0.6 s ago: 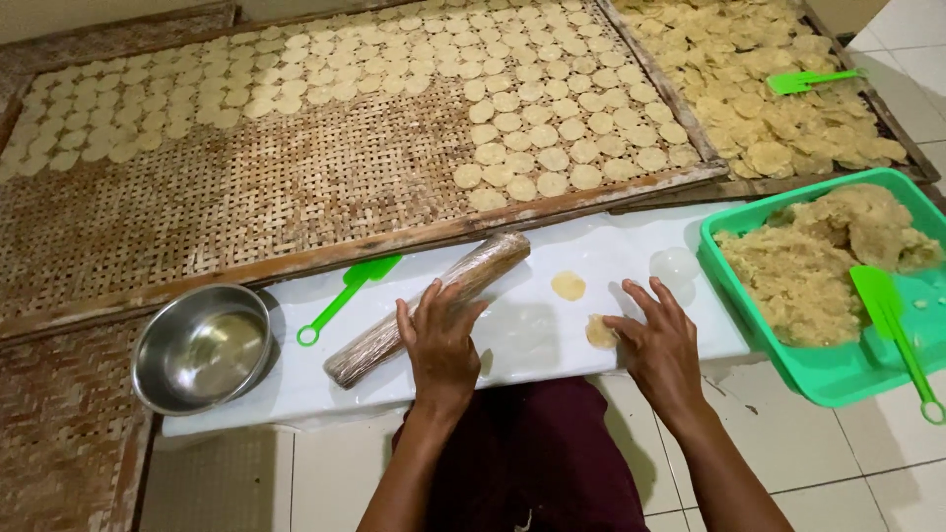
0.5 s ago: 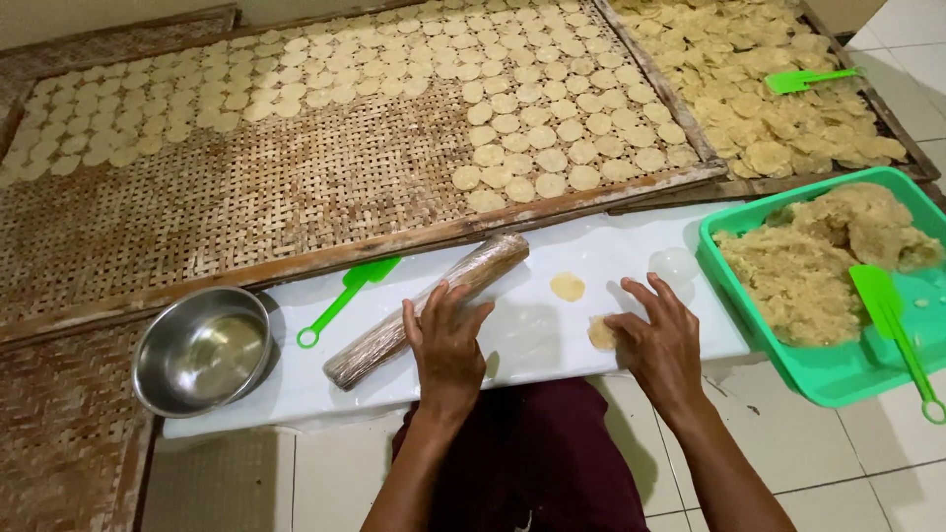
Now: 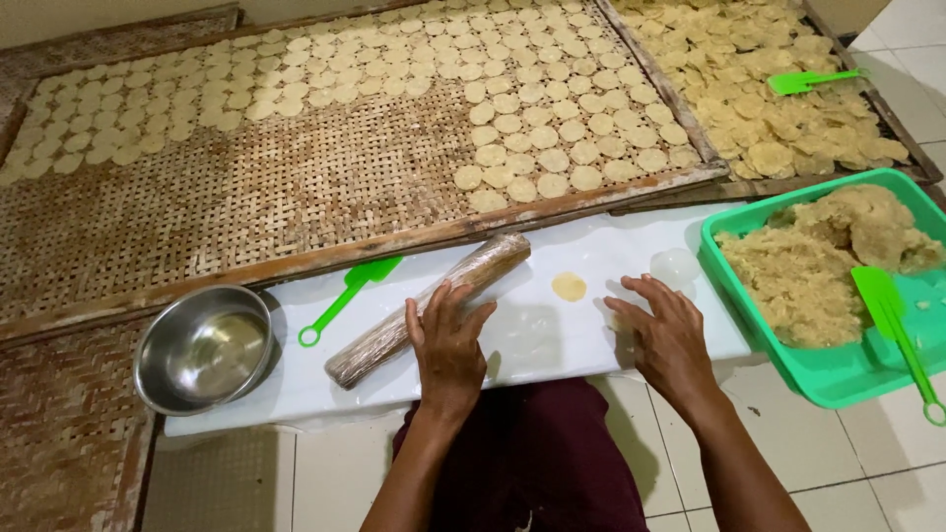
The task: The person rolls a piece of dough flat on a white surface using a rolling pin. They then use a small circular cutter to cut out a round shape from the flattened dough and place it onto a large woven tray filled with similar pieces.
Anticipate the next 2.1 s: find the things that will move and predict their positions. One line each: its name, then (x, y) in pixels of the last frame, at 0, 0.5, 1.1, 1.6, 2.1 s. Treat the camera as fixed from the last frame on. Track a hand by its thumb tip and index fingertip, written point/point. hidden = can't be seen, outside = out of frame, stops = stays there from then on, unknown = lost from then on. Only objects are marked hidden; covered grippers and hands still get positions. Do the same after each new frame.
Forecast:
left hand: (467, 331)/(492, 309) (506, 339)/(503, 345) (404, 345)/(403, 322) (418, 339)/(418, 317) (456, 340)/(459, 342)
right hand: (631, 328)/(602, 305) (491, 274)/(461, 259) (234, 351)/(232, 351) (234, 332)/(248, 324) (479, 228)/(494, 228)

